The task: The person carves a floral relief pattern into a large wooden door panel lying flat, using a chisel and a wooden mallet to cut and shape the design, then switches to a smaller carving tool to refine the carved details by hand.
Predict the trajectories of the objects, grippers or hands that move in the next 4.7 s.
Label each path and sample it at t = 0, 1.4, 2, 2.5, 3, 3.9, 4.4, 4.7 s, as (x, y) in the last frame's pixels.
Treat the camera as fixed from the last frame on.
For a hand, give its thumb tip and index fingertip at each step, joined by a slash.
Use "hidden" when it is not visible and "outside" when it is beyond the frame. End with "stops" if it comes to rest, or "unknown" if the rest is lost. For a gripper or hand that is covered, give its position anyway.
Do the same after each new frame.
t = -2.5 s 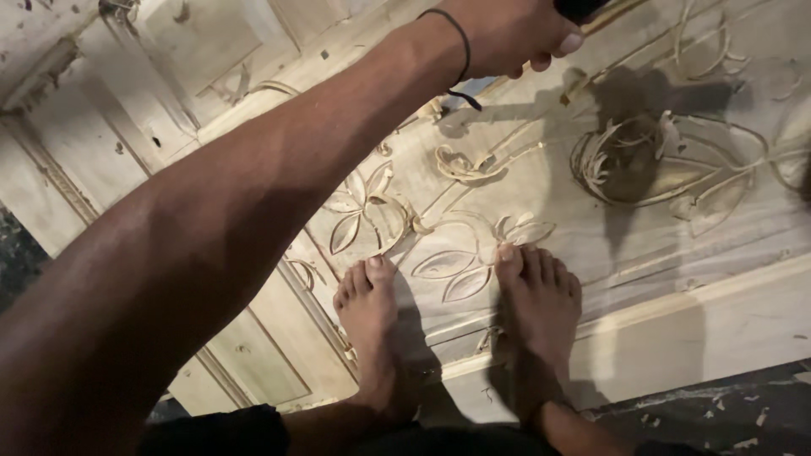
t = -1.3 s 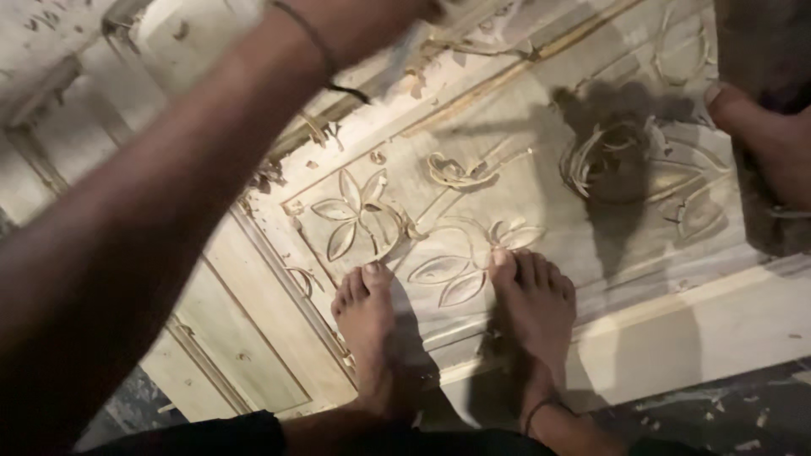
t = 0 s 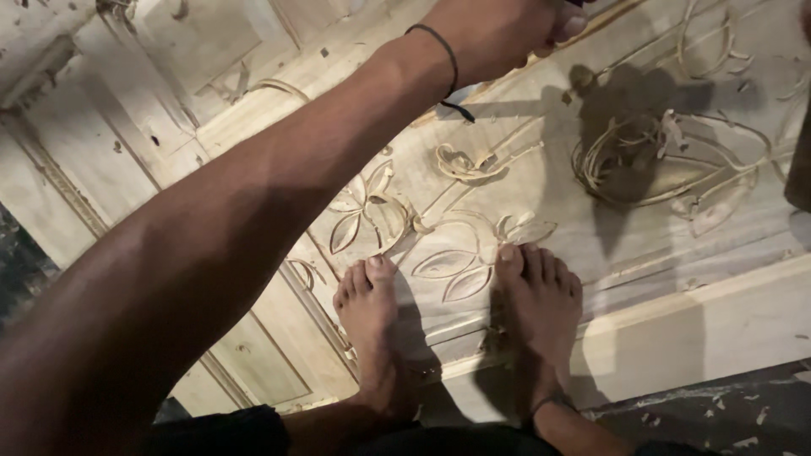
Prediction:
chisel with dark handle: (577, 4) (564, 8) (551, 20) (537, 31) (559, 20) (596, 2) (579, 6) (565, 12)
wooden block mallet: (801, 158) (798, 157) outside (727, 54) (766, 83) outside (803, 151) outside
left hand: (577, 15)/(548, 41) (560, 43)/(559, 19) (546, 58)/(558, 17) (532, 63)/(549, 22) unknown
right hand: (514, 278)/(518, 255) (514, 276)/(517, 255) (500, 313)/(508, 253) (722, 129)/(779, 76) (717, 107)/(714, 111) (742, 76)/(746, 84) (732, 83)/(739, 85) (597, 190)/(621, 176)

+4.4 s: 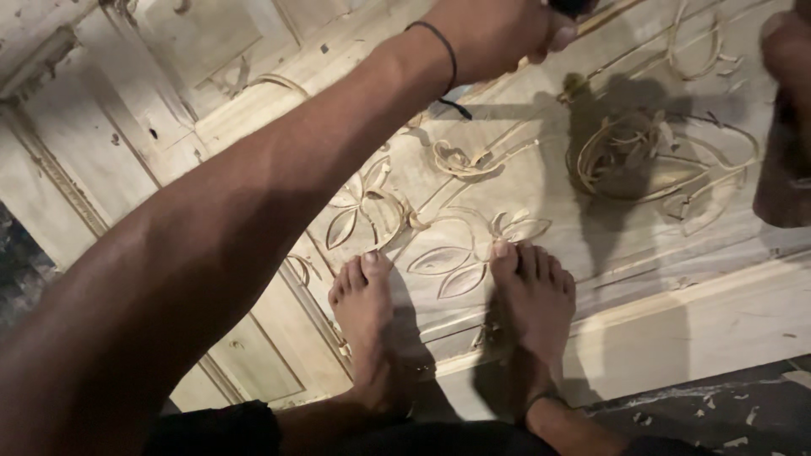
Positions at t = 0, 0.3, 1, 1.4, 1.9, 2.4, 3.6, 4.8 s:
chisel with dark handle: (570, 6) (556, 12) (562, 14) (543, 21) (551, 17) (555, 16) (525, 27) (403, 8)
wooden block mallet: (786, 152) (794, 137) (764, 46) (775, 49) (748, 151) (749, 44) (735, 151) (693, 35)
left hand: (564, 36)/(541, 46) (553, 39)/(535, 46) (562, 39)/(541, 44) (540, 51)/(533, 36) (550, 44)/(536, 43) (546, 47)/(540, 37) (513, 69)/(537, 9) outside
right hand: (718, 86)/(725, 88) (587, 187)/(610, 173) (704, 108)/(733, 82) (698, 100)/(736, 63) (692, 101)/(736, 55) (682, 99)/(733, 39) (669, 109)/(734, 21) (637, 118)/(728, 31)

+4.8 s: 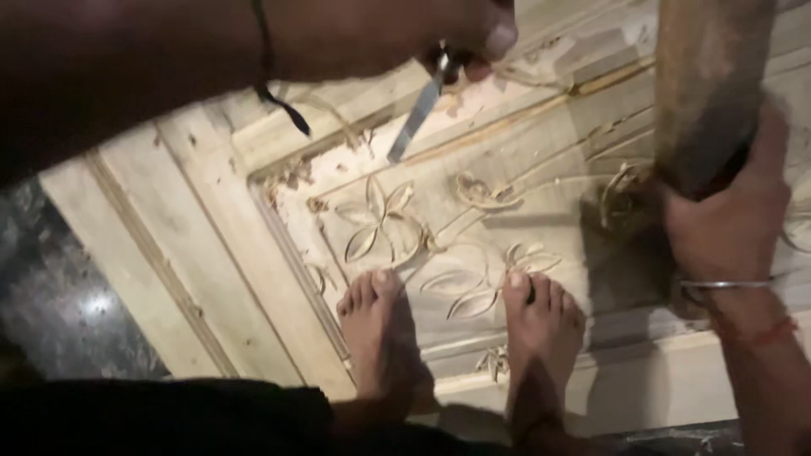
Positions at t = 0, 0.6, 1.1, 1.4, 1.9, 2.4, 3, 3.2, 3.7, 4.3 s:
chisel with dark handle: (437, 79) (627, 57) (677, 77) (678, 69) (657, 69) (646, 83) (638, 93) (631, 93) (595, 103) (625, 21)
wooden block mallet: (710, 108) (694, 116) hidden hidden hidden (776, 111) (765, 123) (773, 294) (723, 125) (760, 138)
left hand: (495, 29)/(496, 0) (389, 288)/(386, 277) (394, 301)/(392, 285) (396, 297)/(394, 281) (395, 296)/(390, 282) (396, 293)/(386, 285) (398, 308)/(395, 288) (394, 313)/(396, 286) (396, 300)/(394, 281) (391, 291)/(389, 273)
right hand: (650, 175)/(743, 110) (622, 166)/(682, 130) (543, 293)/(556, 299) (544, 291)/(560, 294) (539, 289)/(551, 293) (533, 290)/(548, 290) (536, 289)/(550, 291) (537, 288)/(548, 291) (583, 253)/(598, 257) (706, 210)/(716, 253)

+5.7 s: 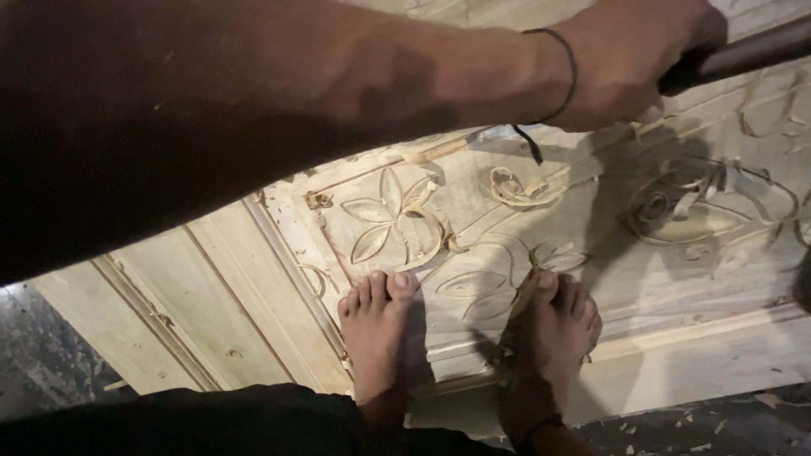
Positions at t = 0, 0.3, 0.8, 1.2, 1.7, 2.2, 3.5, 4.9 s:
chisel with dark handle: (682, 73) (677, 71) (643, 81) (677, 51) (653, 82) (670, 63) (636, 104) (673, 79)
wooden block mallet: (805, 279) (796, 272) (806, 109) (777, 271) (779, 268) (781, 266) (783, 258) (750, 270)
left hand: (399, 288)/(396, 276) (399, 290)/(399, 274) (397, 290)/(399, 275) (400, 293)/(403, 275) (401, 293)/(402, 274) (400, 293)/(399, 279) (438, 256)/(438, 234) (647, 117)/(673, 83)
right hand: (547, 284)/(549, 283) (546, 283)/(552, 279) (539, 285)/(549, 275) (543, 282)/(550, 279) (548, 280)/(556, 278) (549, 280)/(559, 277) (540, 285)/(549, 278) (754, 230)/(740, 257)

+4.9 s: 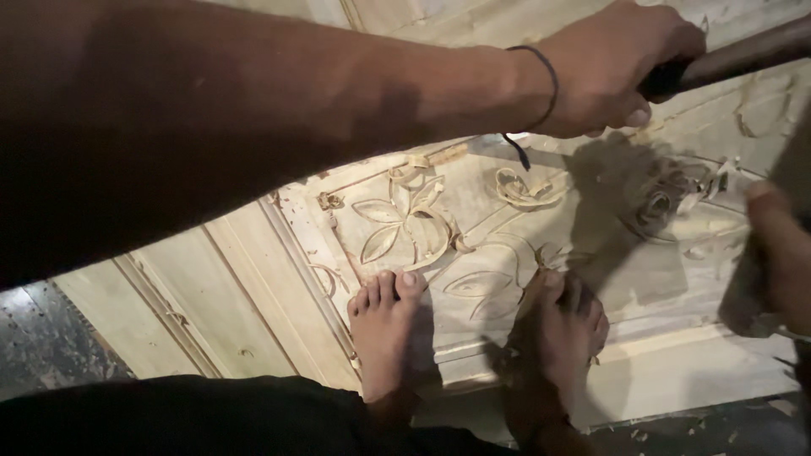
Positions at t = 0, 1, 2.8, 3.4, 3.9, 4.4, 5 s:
chisel with dark handle: (667, 80) (658, 79) (612, 107) (608, 101) (601, 97) (598, 100) (549, 83)
wooden block mallet: (758, 272) (787, 284) hidden (754, 86) (786, 252) (764, 96) (720, 161)
left hand: (643, 116)/(667, 84) (639, 114)/(666, 78) (624, 111)/(646, 79) (587, 128)/(609, 96) (584, 130)/(598, 96) (574, 130)/(590, 102) (550, 117)/(550, 94)
right hand: (760, 232)/(747, 260) (553, 283)/(563, 279) (550, 253)/(554, 260) (659, 224)/(658, 210) (732, 181)/(734, 195) (719, 194)/(742, 210) (660, 229)/(745, 146)

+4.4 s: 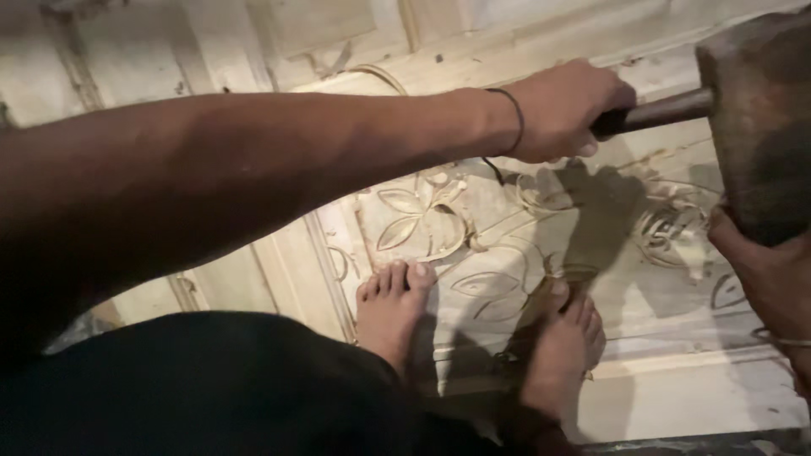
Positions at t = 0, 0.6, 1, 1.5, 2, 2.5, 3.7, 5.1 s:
chisel with dark handle: (613, 123) (573, 97) (605, 46) (618, 107) (602, 114) (609, 113) (597, 133) (619, 106)
wooden block mallet: (763, 146) (721, 186) (730, 187) (759, 191) (764, 279) (791, 299) (761, 151) (745, 203)
left hand: (589, 148)/(606, 124) (571, 128)/(572, 108) (615, 68)/(611, 69) (608, 126)/(619, 104) (593, 133)/(595, 113) (599, 134)/(609, 115) (579, 152)/(589, 135) (601, 128)/(608, 108)
right hand: (717, 232)/(737, 251) (661, 246)/(745, 173) (655, 244)/(752, 175) (703, 249)/(749, 227) (707, 224)/(733, 225) (719, 226)/(735, 232) (719, 249)/(739, 241) (692, 225)/(724, 244)

